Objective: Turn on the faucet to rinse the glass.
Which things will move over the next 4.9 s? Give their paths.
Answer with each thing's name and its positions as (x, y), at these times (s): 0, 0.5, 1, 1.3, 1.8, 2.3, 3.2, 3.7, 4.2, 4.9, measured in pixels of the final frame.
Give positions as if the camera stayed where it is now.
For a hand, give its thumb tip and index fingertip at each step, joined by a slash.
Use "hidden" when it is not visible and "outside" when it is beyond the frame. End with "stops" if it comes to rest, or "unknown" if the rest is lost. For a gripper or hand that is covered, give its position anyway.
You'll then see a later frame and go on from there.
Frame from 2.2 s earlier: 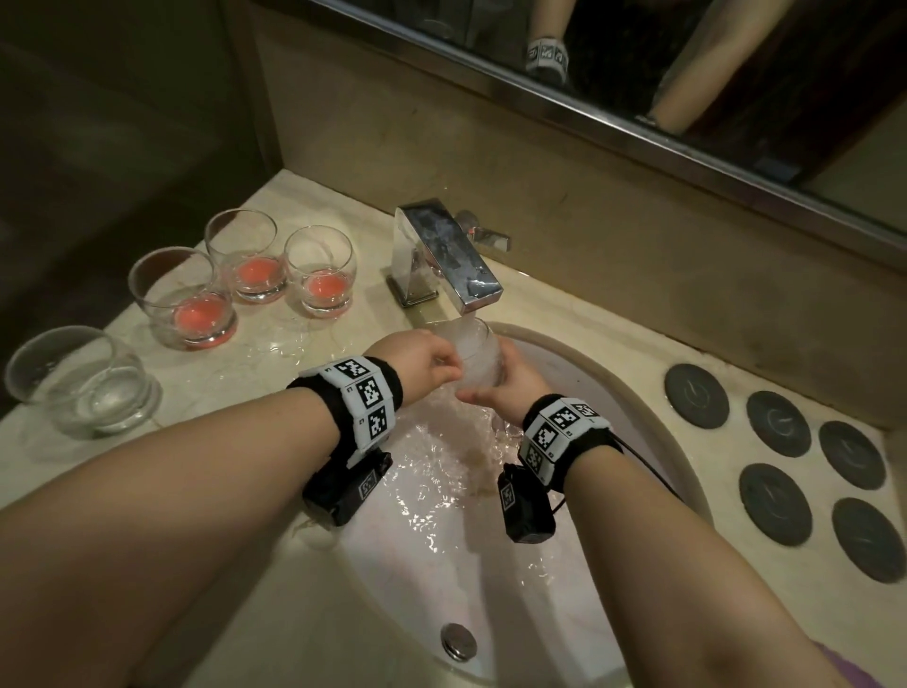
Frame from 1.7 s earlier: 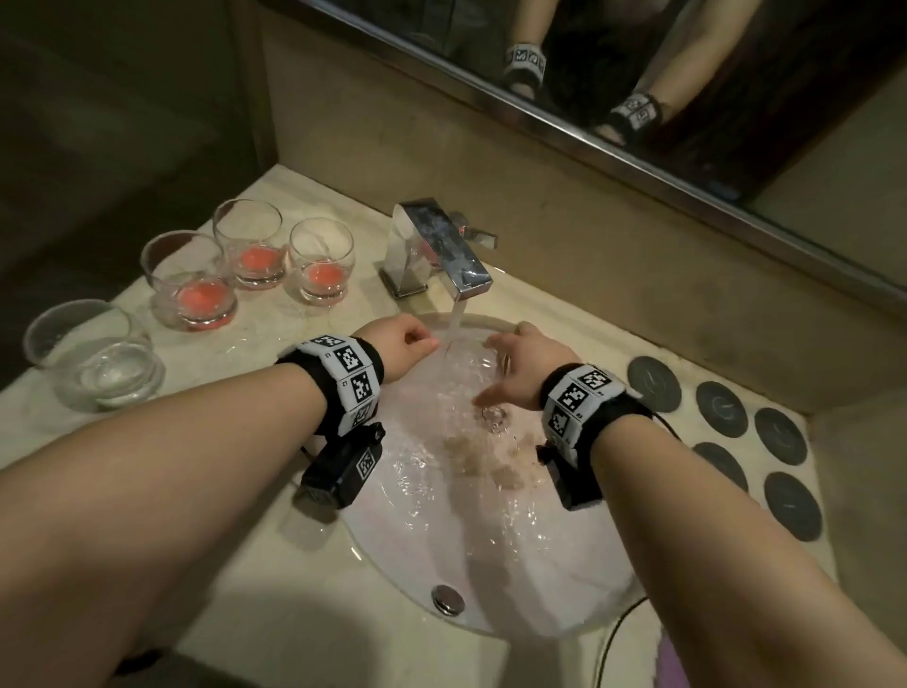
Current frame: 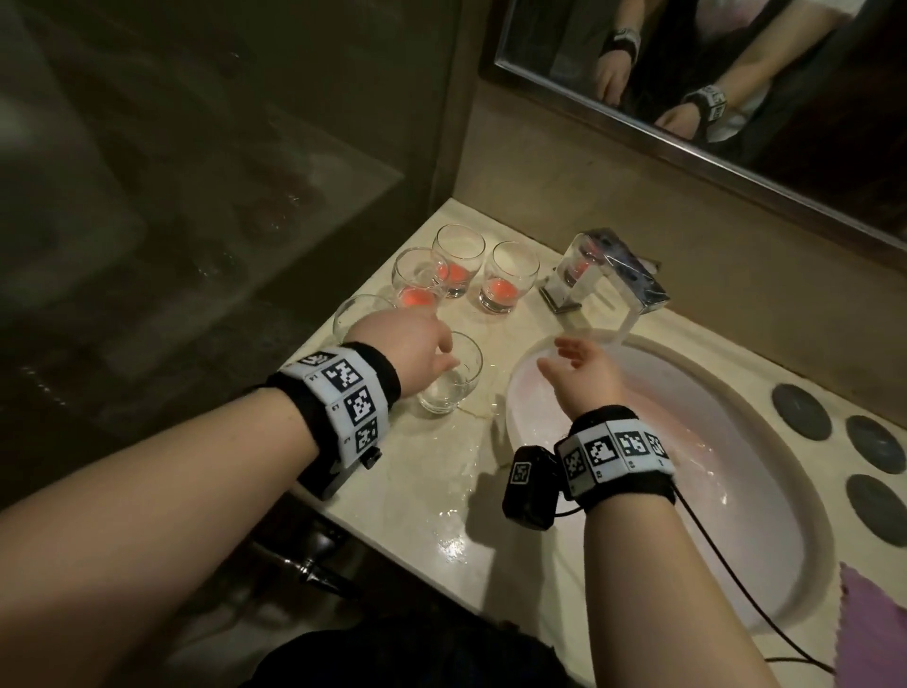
clear drinking glass: (418, 279) (419, 287) (419, 295) (489, 246) (632, 356) (616, 346) (619, 353) (635, 368) (624, 351) (618, 344)
right hand: (541, 356)/(554, 336) (588, 362)/(592, 350) (584, 362)/(585, 350) (540, 330)/(563, 292) (599, 374)/(645, 335) (606, 370)/(637, 332) (610, 381)/(634, 329) (677, 385)/(656, 336) (614, 376)/(644, 333) (609, 369)/(638, 322)

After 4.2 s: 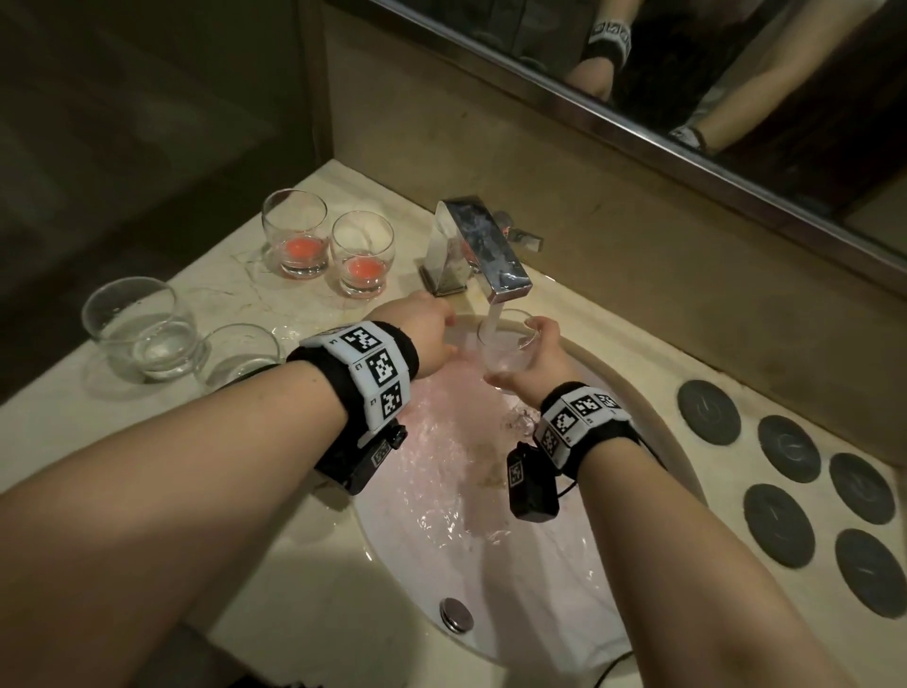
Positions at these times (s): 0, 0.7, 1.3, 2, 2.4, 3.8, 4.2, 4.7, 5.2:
clear drinking glass: (506, 343) (499, 334) (507, 342) (526, 360) (523, 346) (510, 369) (527, 375) (505, 333) (491, 337)
left hand: (455, 343)/(450, 314) (453, 341)/(449, 314) (461, 340)/(457, 311) (481, 343)/(481, 314) (466, 337)/(465, 314) (460, 341)/(463, 322) (485, 360)/(477, 339) (482, 335)/(475, 339) (477, 333)/(464, 319)
right hand: (483, 373)/(528, 322) (478, 365)/(520, 310) (491, 376)/(529, 315) (552, 394)/(557, 324) (501, 379)/(549, 320) (531, 413)/(532, 337) (509, 413)/(535, 342) (486, 353)/(522, 318) (503, 311)/(502, 317)

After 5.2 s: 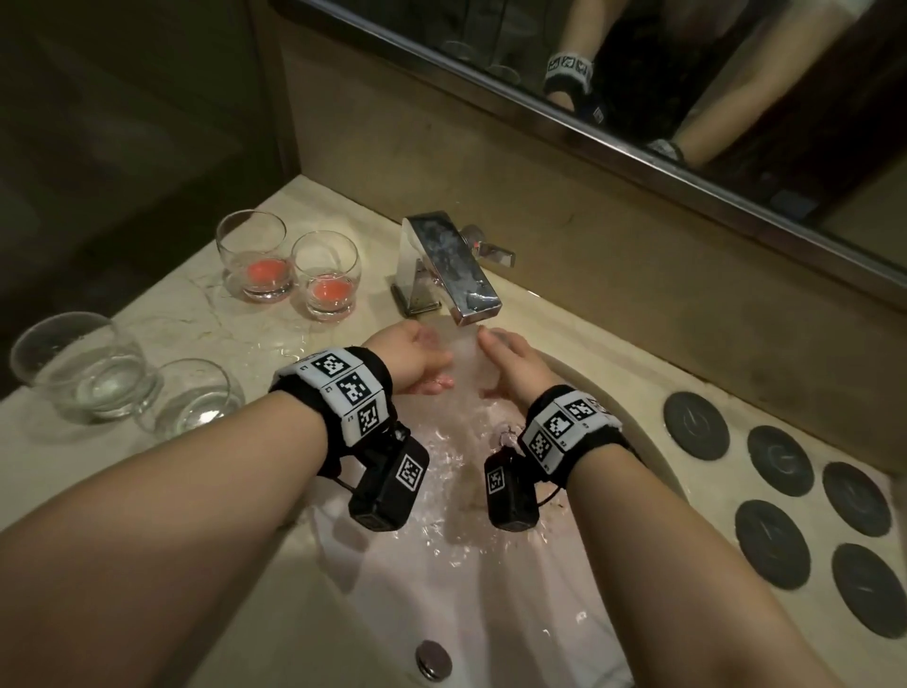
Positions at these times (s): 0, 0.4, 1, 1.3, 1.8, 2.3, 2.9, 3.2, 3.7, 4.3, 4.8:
clear drinking glass: (465, 357) (465, 354) (465, 355) (468, 348) (465, 350) (464, 354) (458, 354) (457, 352) (474, 361) (479, 356) (503, 390)
left hand: (448, 355)/(437, 339) (450, 351)/(445, 349) (443, 340)/(435, 339) (442, 326)/(440, 331) (454, 356)/(452, 336) (444, 347)/(443, 343) (426, 357)/(416, 349) (424, 365)/(412, 353) (451, 363)/(449, 360) (471, 365)/(475, 357) (475, 380)/(471, 372)
right hand: (476, 330)/(477, 334) (469, 337)/(487, 327) (468, 328)/(490, 331) (453, 353)/(477, 330) (465, 347)/(487, 330) (461, 348)/(481, 335) (452, 366)/(488, 328) (443, 368)/(475, 327) (457, 399)/(487, 355) (463, 395)/(489, 349) (511, 429)/(527, 351)

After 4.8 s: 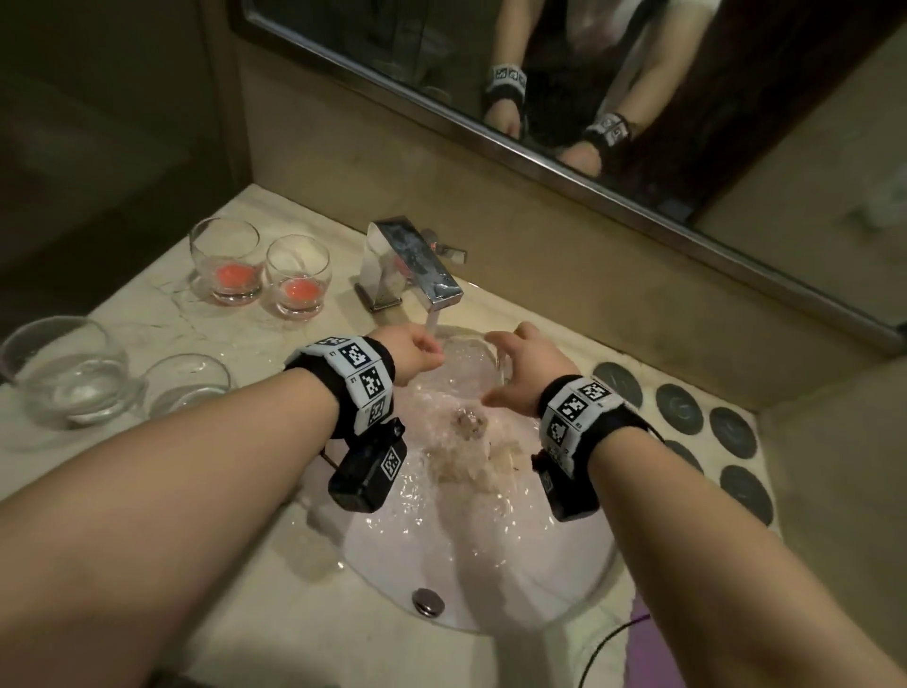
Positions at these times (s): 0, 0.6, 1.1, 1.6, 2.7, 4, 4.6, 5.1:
clear drinking glass: (468, 366) (463, 379) (367, 365) (10, 451) outside hidden hidden hidden
clear drinking glass: (299, 275) (299, 275) (299, 275) (299, 275) (299, 275) (299, 275) (325, 296) (345, 313)
left hand: (446, 358)/(440, 352) (421, 373)/(422, 372) (334, 408)/(339, 408) outside/(3, 488) outside unknown
right hand: (478, 397)/(485, 332) (460, 427)/(484, 344) (359, 434)/(403, 317) (391, 385)/(420, 349) (317, 401)/(334, 377) (443, 347)/(441, 336) (435, 359)/(431, 354) (361, 373)/(391, 312)

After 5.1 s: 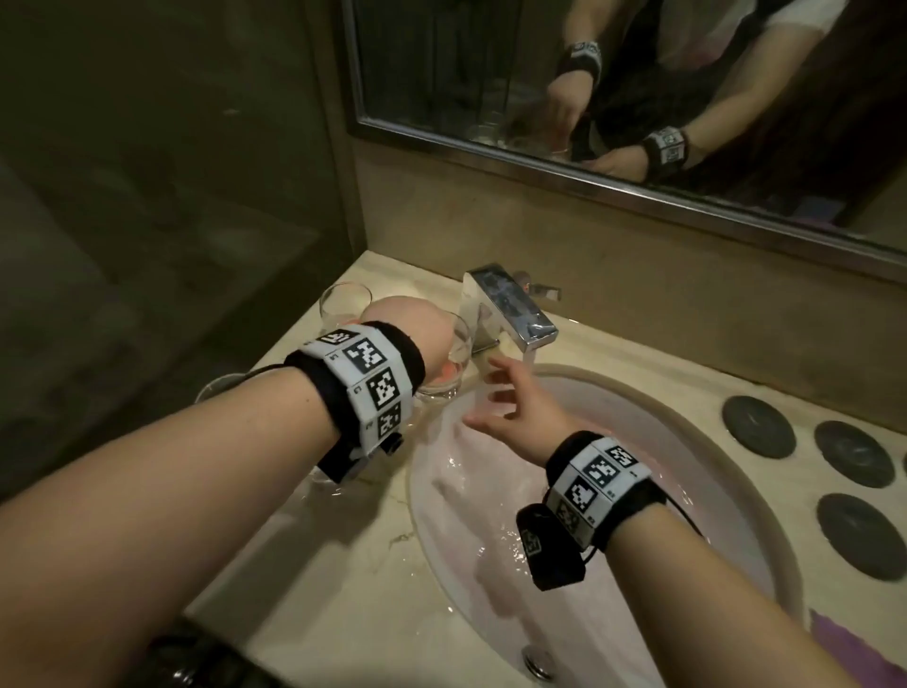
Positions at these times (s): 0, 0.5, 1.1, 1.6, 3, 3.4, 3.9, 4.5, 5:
clear drinking glass: (445, 357) (537, 405) (537, 380) (535, 395) (532, 381) (532, 383) (533, 400) (542, 407) (530, 386)
left hand: (447, 350)/(431, 348) (515, 410)/(522, 369) (495, 401)/(487, 357) (499, 408)/(492, 363) (499, 413)/(495, 377) (496, 415)/(491, 380) (502, 417)/(496, 388) (514, 421)/(508, 394) (503, 413)/(496, 384)
right hand: (461, 416)/(487, 355) (508, 431)/(552, 373) (514, 406)/(549, 353) (532, 424)/(549, 364) (523, 416)/(550, 358) (523, 417)/(546, 359) (538, 433)/(556, 371) (585, 431)/(562, 373) (515, 420)/(535, 358)

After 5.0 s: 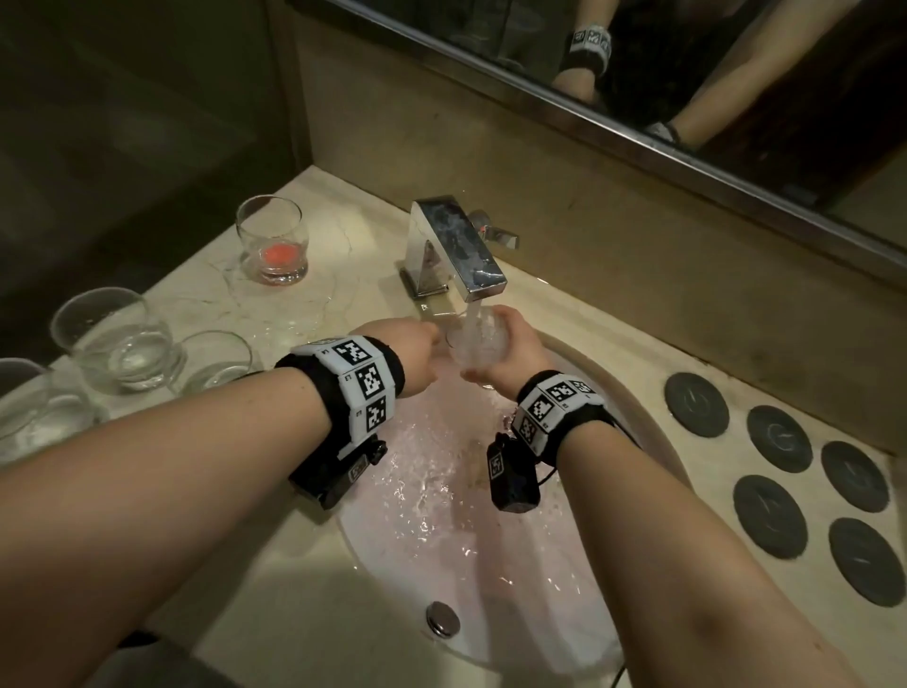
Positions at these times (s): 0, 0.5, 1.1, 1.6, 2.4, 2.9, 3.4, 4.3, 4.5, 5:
clear drinking glass: (478, 340) (483, 351) (489, 373) (485, 341) (469, 351) (487, 372) (474, 343) (484, 391) (490, 382) (478, 334)
left hand: (437, 366)/(436, 334) (428, 367)/(431, 334) (440, 372)/(437, 346) (428, 360)/(429, 327) (423, 360)/(425, 333) (445, 370)/(443, 346) (434, 367)/(434, 344) (448, 380)/(443, 362) (453, 386)/(447, 367) (458, 344)/(448, 350)
right hand: (451, 375)/(483, 310) (467, 385)/(502, 323) (517, 408)/(506, 338) (462, 375)/(499, 311) (464, 388)/(488, 318) (525, 413)/(505, 344) (460, 376)/(492, 312) (504, 428)/(504, 359) (497, 425)/(507, 352) (467, 348)/(489, 319)

